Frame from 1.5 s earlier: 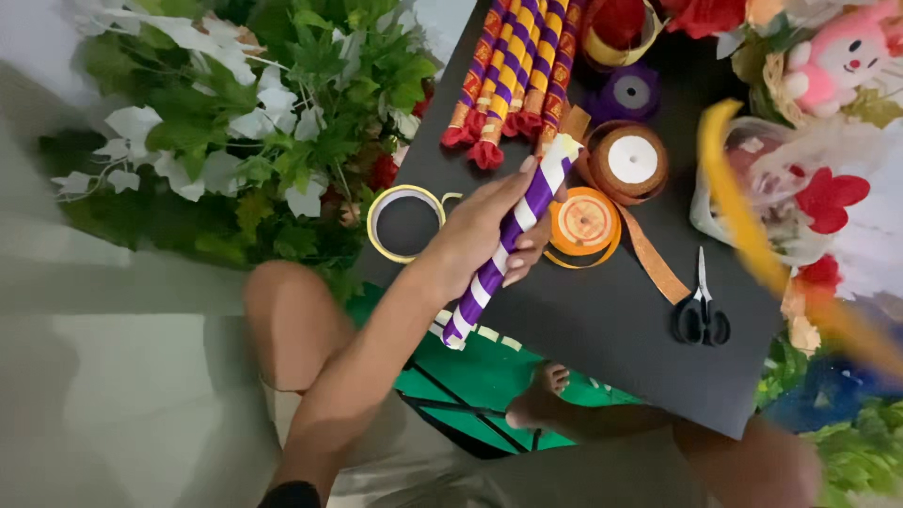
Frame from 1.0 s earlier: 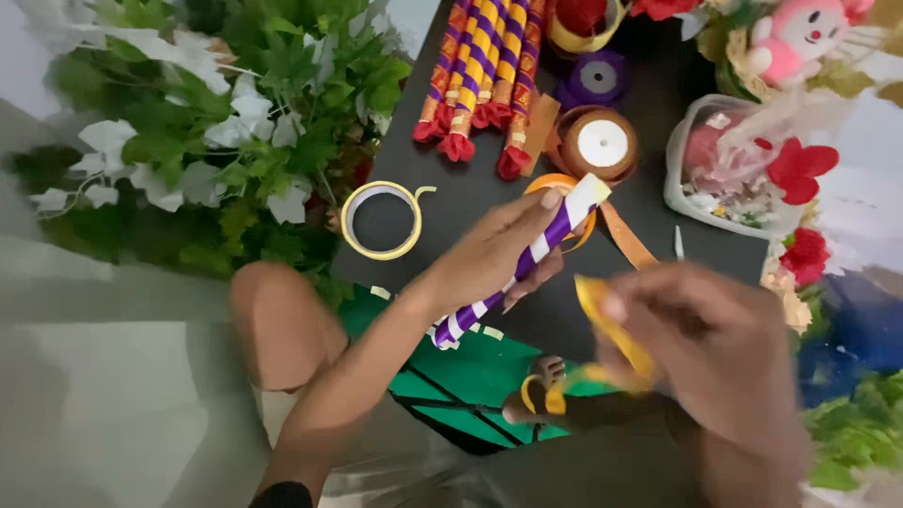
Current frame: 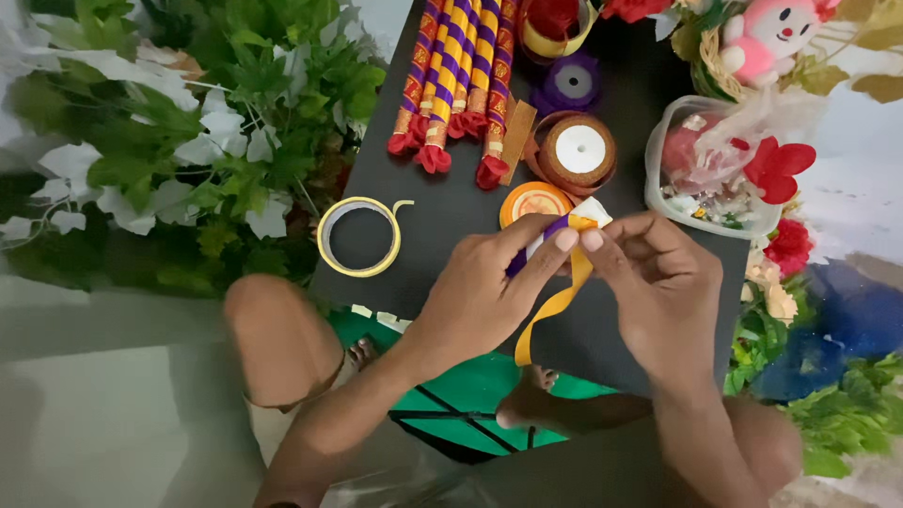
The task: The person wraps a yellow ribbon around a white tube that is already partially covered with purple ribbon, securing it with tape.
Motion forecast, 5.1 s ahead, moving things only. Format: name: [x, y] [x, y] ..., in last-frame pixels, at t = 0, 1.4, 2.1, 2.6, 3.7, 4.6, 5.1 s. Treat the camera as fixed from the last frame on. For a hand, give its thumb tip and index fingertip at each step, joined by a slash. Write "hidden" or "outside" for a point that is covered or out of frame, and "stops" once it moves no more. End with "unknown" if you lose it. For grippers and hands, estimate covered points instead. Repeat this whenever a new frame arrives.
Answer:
white tube with purple ribbon spiral: [525, 254] [514, 262] [520, 266] [515, 273] [515, 278] [512, 274] [485, 268]
yellow ribbon strip: [567, 291] [555, 285] [566, 279] [577, 250] [579, 253] [565, 281] [523, 292]
left hand: [568, 242]/[576, 241] [567, 246]/[560, 230] [575, 256]/[558, 244] [571, 262]/[549, 276] [572, 269]/[552, 277] [566, 261]/[536, 279] [544, 257]/[531, 277]
right hand: [587, 234]/[594, 251] [590, 239]/[598, 236] [589, 247]/[591, 220] [587, 253]/[584, 227] [589, 255]/[585, 228] [584, 261]/[587, 231] [588, 327]/[572, 333]

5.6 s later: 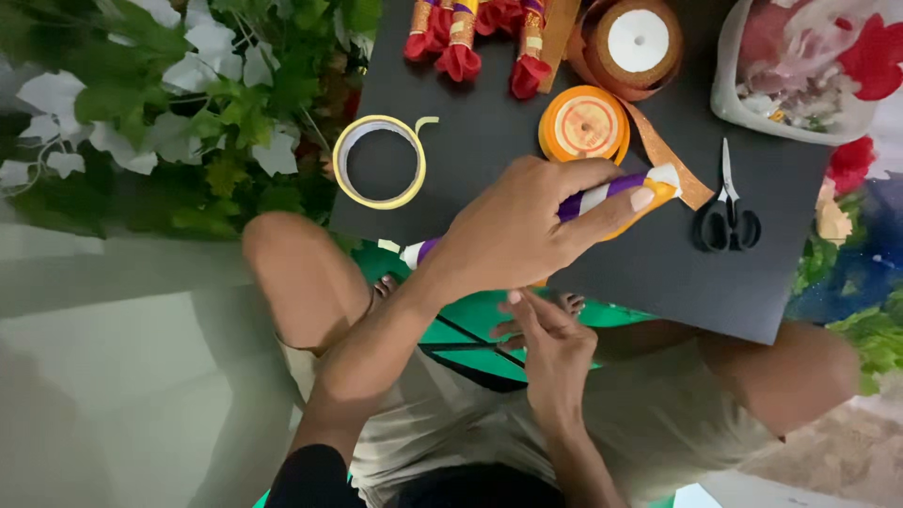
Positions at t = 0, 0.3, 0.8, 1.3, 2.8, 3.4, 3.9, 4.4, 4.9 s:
white tube with purple ribbon spiral: [560, 210] [560, 211] [556, 208] [556, 219] [556, 212] [558, 208] [536, 205] stops
yellow ribbon strip: [628, 223] [630, 222] [623, 218] [651, 204] [640, 195] [642, 198] [641, 184] [635, 178] [637, 174]
small piece of pale tape: [520, 286] [521, 293] [496, 297] [726, 206] [661, 169] [660, 160] [658, 144] [665, 128] [663, 136]
left hand: [643, 200]/[614, 221] [640, 202]/[620, 214] [637, 199]/[593, 217] [638, 214]/[584, 229] [637, 200]/[575, 221] [643, 199]/[573, 220] [641, 194]/[590, 195] [632, 184]/[590, 171] [630, 185]/[598, 156]
right hand: [516, 302]/[512, 287] [529, 292]/[510, 296] [507, 310]/[501, 316] [713, 220]/[727, 219] [656, 192]/[669, 196] [657, 194]/[660, 183] [658, 176]/[647, 166] [665, 162]/[644, 126] [663, 144]/[662, 156]

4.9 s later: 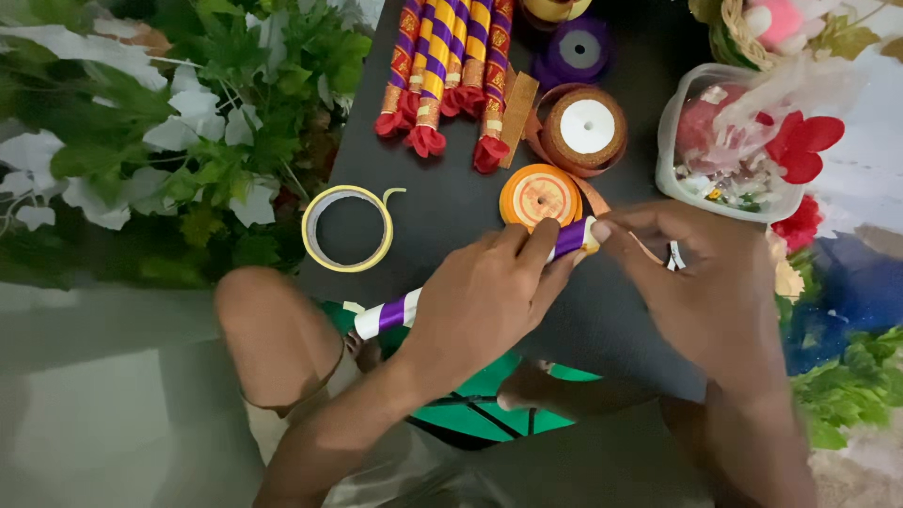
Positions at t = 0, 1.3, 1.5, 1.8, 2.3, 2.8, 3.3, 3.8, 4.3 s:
white tube with purple ribbon spiral: [487, 277] [508, 254] [502, 248] [500, 239] [499, 270] [501, 277] [504, 283] [514, 287] [523, 275]
yellow ribbon strip: [583, 251] [549, 274] [540, 276] [563, 275] [583, 283] stops
small piece of pale tape: [590, 234] [577, 211] [571, 205] [561, 197] hidden hidden hidden hidden hidden
left hand: [577, 261]/[547, 234] [564, 242]/[546, 248] [560, 229]/[542, 250] [553, 211]/[551, 246] [546, 198]/[547, 225] [543, 186]/[540, 228] [542, 186]/[544, 234] [546, 192]/[558, 264] [555, 200]/[560, 259]
right hand: [604, 226]/[605, 235] [585, 224]/[595, 209] [572, 230]/[585, 194] [568, 224]/[571, 218] [565, 224]/[569, 249] [562, 223]/[568, 244] [564, 223]/[565, 210] [569, 228]/[558, 230] [570, 218]/[562, 210]

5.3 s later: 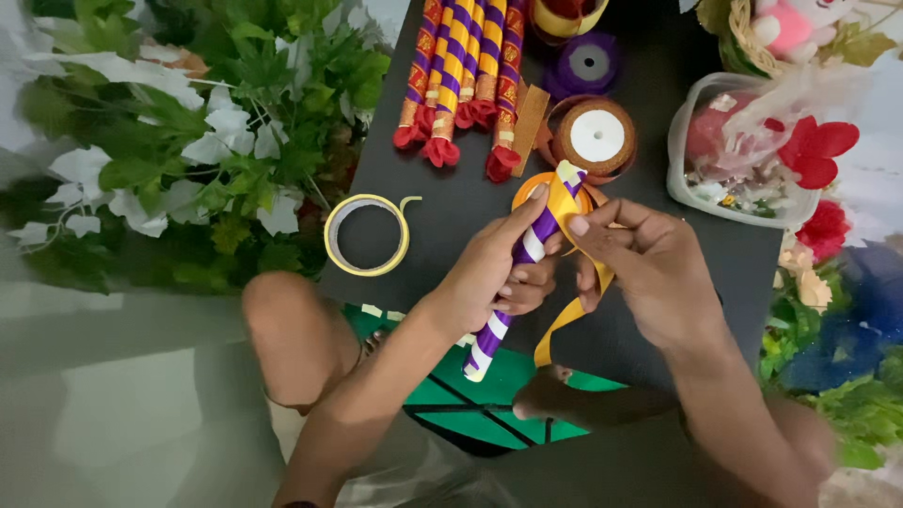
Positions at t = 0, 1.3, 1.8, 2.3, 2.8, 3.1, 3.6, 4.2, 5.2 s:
white tube with purple ribbon spiral: [523, 271] [533, 266] [520, 261] [523, 262] [526, 269] [529, 273] [538, 260] [528, 252] [535, 263]
left hand: [535, 185]/[552, 248] [555, 199]/[558, 267] [529, 189]/[544, 255] [531, 185]/[541, 252] [534, 185]/[543, 256] [539, 187]/[543, 263] [555, 202]/[557, 269] [532, 185]/[542, 253] [538, 193]/[537, 263]

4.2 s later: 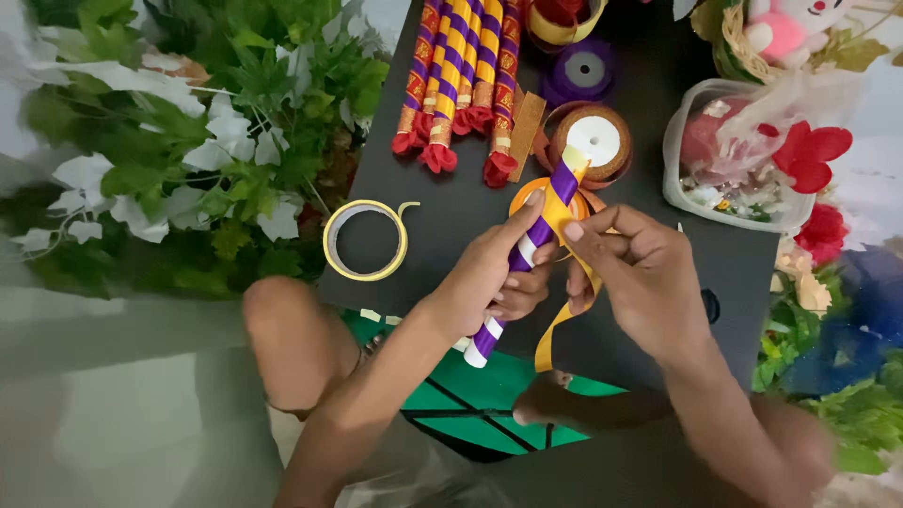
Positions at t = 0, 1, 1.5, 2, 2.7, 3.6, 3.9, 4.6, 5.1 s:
white tube with purple ribbon spiral: [525, 255] [532, 266] [543, 256] [533, 252] [531, 252] [546, 250] [549, 239] [541, 236] [539, 240]
left hand: [529, 188]/[539, 256] [535, 197]/[534, 266] [554, 206]/[560, 272] [536, 190]/[542, 262] [528, 191]/[532, 262] [544, 190]/[562, 270] [551, 202]/[559, 264] [535, 189]/[545, 260] [535, 192]/[542, 261]

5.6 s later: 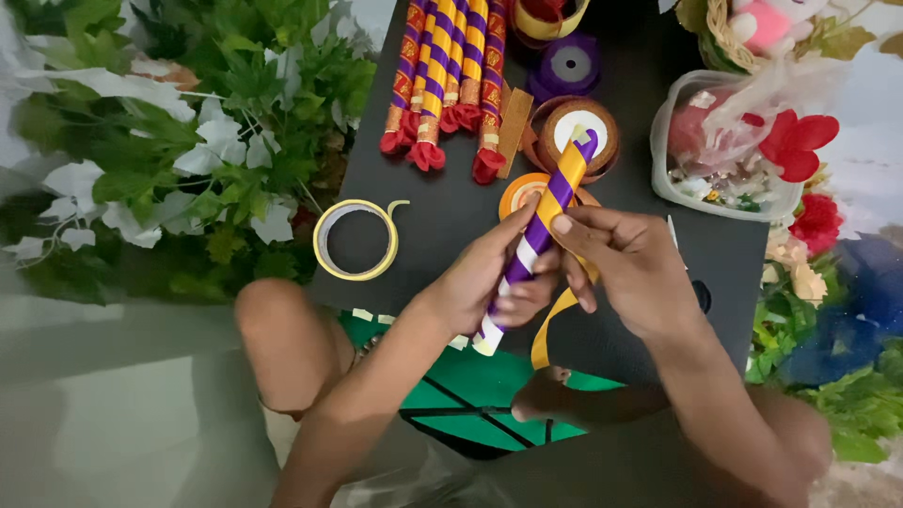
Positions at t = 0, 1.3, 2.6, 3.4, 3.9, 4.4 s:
white tube with purple ribbon spiral: [536, 238] [538, 228] [552, 223] [540, 221] [543, 223] [558, 216]
left hand: [529, 191]/[542, 270] [524, 191]/[522, 267] [540, 200]/[545, 265] [522, 187]/[530, 260] [525, 193]/[529, 262] [541, 195]/[557, 264]

